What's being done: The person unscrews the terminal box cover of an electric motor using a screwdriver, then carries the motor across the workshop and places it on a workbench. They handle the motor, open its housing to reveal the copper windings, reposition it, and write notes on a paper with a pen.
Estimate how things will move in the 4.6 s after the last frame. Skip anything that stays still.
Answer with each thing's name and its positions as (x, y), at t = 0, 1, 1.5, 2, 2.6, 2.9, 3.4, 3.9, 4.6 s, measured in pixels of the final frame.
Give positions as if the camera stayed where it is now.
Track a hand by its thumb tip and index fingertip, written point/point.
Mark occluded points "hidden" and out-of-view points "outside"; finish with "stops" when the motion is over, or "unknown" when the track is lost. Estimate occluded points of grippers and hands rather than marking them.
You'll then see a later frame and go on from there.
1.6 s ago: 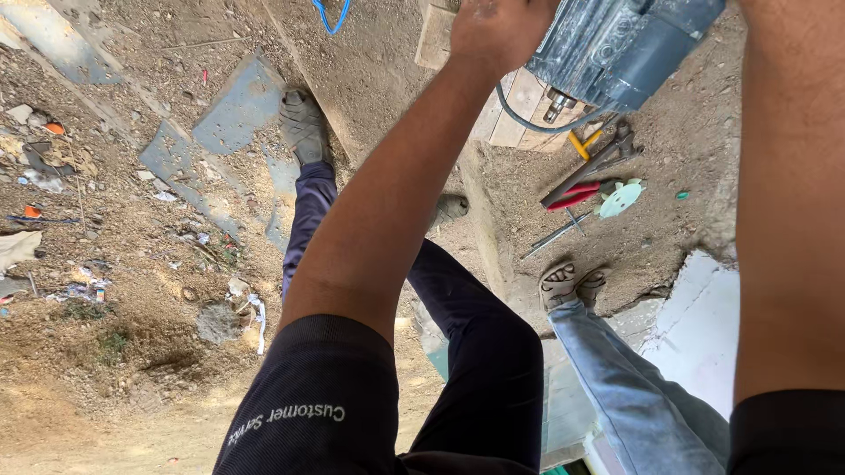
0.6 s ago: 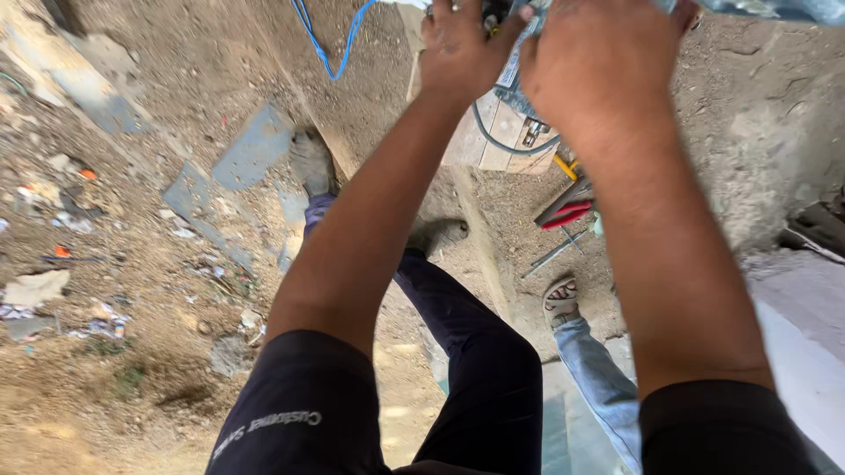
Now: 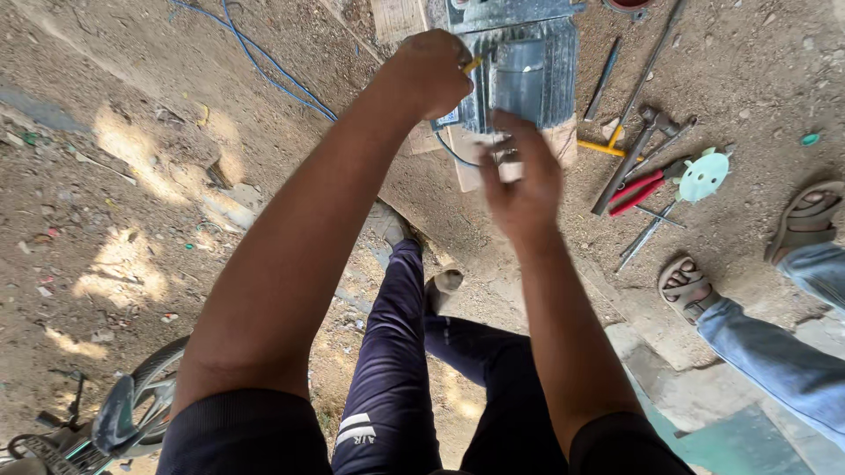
blue-grey finned motor housing with copper windings: (518, 79) (489, 90) (490, 99) (486, 104) (486, 99) (487, 97) (485, 98) (479, 100) (491, 91)
green and yellow screwdriver: (469, 66) (413, 68) (417, 89) (419, 102) (412, 64) (410, 67) (415, 87) (418, 64) (404, 197)
left hand: (461, 86)/(464, 64) (424, 84)/(414, 72) (420, 109)/(414, 85) (438, 110)/(423, 121) (420, 67)/(394, 91) (412, 72)/(381, 97) (419, 92)/(402, 122) (416, 65)/(381, 99) (408, 177)/(422, 197)
right hand: (484, 146)/(499, 116) (531, 71)/(556, 40) (541, 88)/(564, 56) (539, 75)/(560, 52) (540, 77)/(560, 54) (541, 76)/(563, 53) (539, 77)/(560, 55) (533, 75)/(556, 67) (496, 189)/(513, 173)

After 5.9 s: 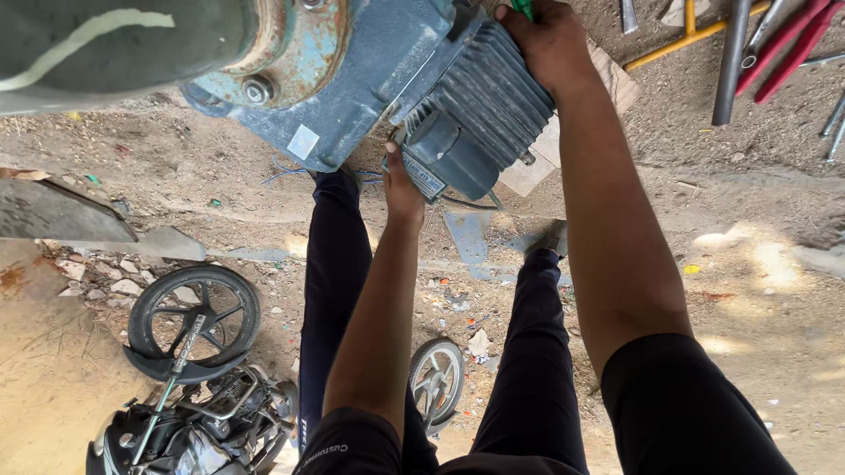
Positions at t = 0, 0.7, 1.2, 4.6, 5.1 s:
green and yellow screwdriver: (522, 7) (606, 6) (565, 37) outside outside
left hand: (386, 143)/(410, 128) (382, 141)/(402, 134) (390, 144)/(411, 131) (569, 17)/outside (543, 16)/outside
right hand: (495, 2)/(510, 27) (573, 32)/(609, 9) (586, 46)/(592, 14) unknown

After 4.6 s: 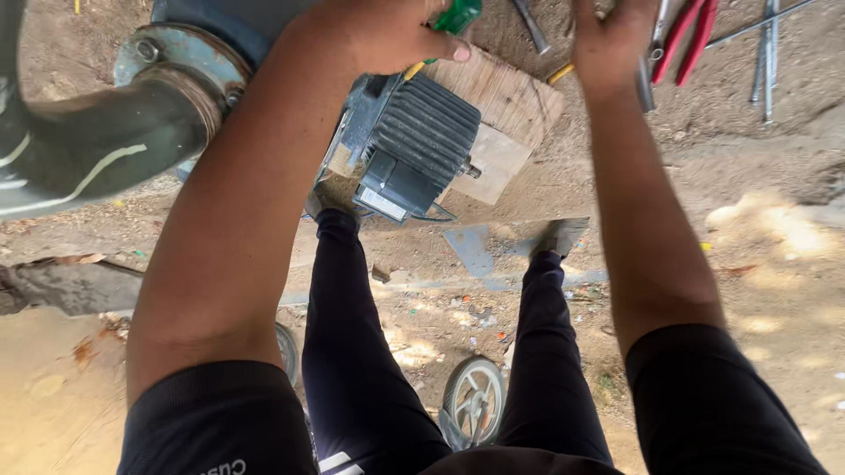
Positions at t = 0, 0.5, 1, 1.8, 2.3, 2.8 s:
green and yellow screwdriver: (438, 37) (447, 36) (459, 30) (450, 39) (413, 68) hidden
steel-handled hammer: hidden (650, 56) (615, 36) hidden hidden hidden
left hand: (468, 58)/(449, 23) (452, 60)/(433, 44) (461, 59)/(448, 37) (458, 57)/(438, 49) (450, 43)/(430, 45) unknown

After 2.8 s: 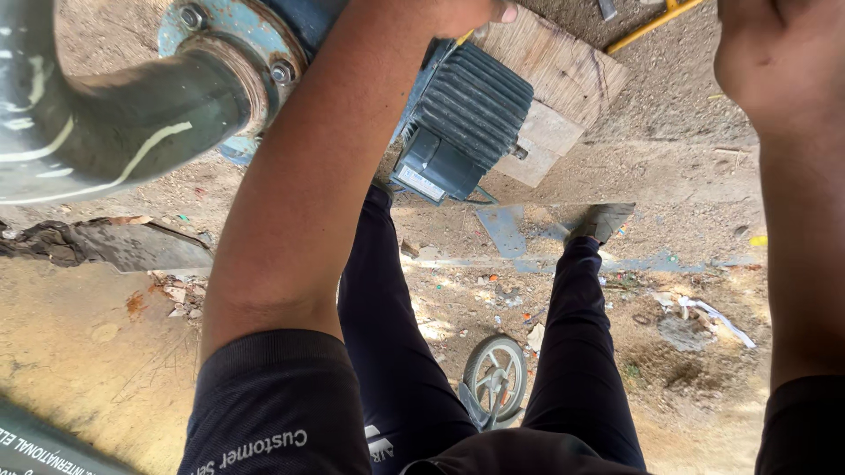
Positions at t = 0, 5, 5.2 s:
green and yellow screwdriver: hidden (482, 10) (519, 21)
right hand: outside/(732, 13) (529, 32)/(565, 13) (516, 42)/(554, 21)

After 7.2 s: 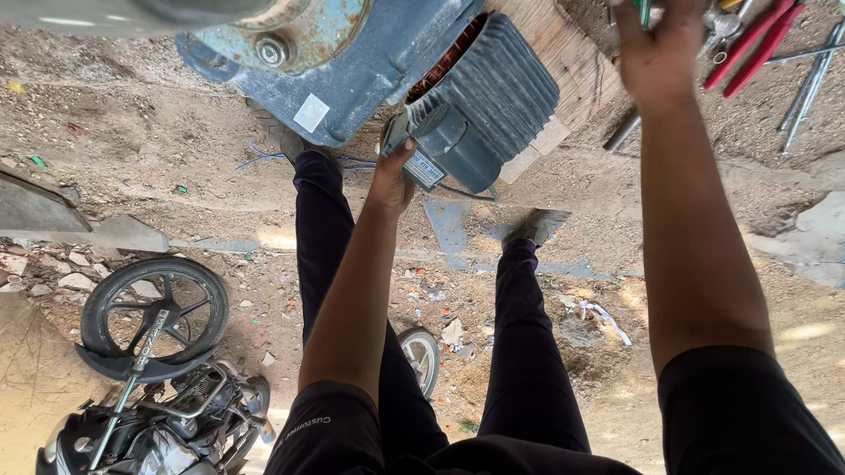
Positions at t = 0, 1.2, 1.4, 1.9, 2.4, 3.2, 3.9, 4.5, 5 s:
blue-grey finned motor housing with copper windings: (486, 103) (502, 124) (510, 132) (523, 164) (532, 194) (519, 301) (566, 384) outside hidden
left hand: (412, 141)/(416, 116) (436, 160)/(427, 130) (445, 169)/(435, 139) (463, 197)/(446, 161) (475, 222)/(460, 182) (482, 357)/(442, 291) (505, 447)/(444, 364) unknown
right hand: outside (520, 70)/(520, 48) (530, 81)/(529, 58) (549, 117)/(545, 93) (567, 158)/(561, 130) (582, 262)/(534, 247) (653, 328)/(583, 283) outside unknown

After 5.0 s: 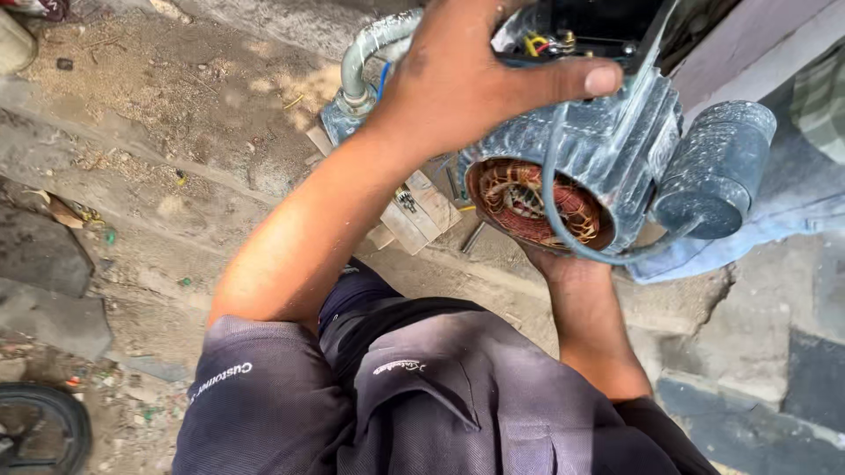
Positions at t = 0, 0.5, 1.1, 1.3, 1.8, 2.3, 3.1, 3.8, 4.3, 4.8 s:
blue-grey finned motor housing with copper windings: (594, 145) (588, 149) (559, 198) (544, 192) (553, 164) (550, 155) (511, 157) (506, 193) (451, 138) (216, 67)
left hand: (595, 98)/(581, 2) (610, 83)/outside (443, 250)/(447, 45) (406, 249)/(429, 49) (432, 245)/(440, 14) (534, 259)/outside (321, 208)/outside (389, 272)/(362, 67) (334, 216)/(278, 21) (128, 78)/(124, 58)
right hand: (601, 172)/(540, 153) (628, 166)/(558, 144) (593, 276)/(563, 175) (649, 257)/(622, 150) (610, 282)/(583, 154) (589, 228)/(552, 104) (586, 298)/(666, 117) (647, 190)/(645, 147) (502, 195)/(487, 96) (280, 55)/(284, 44)

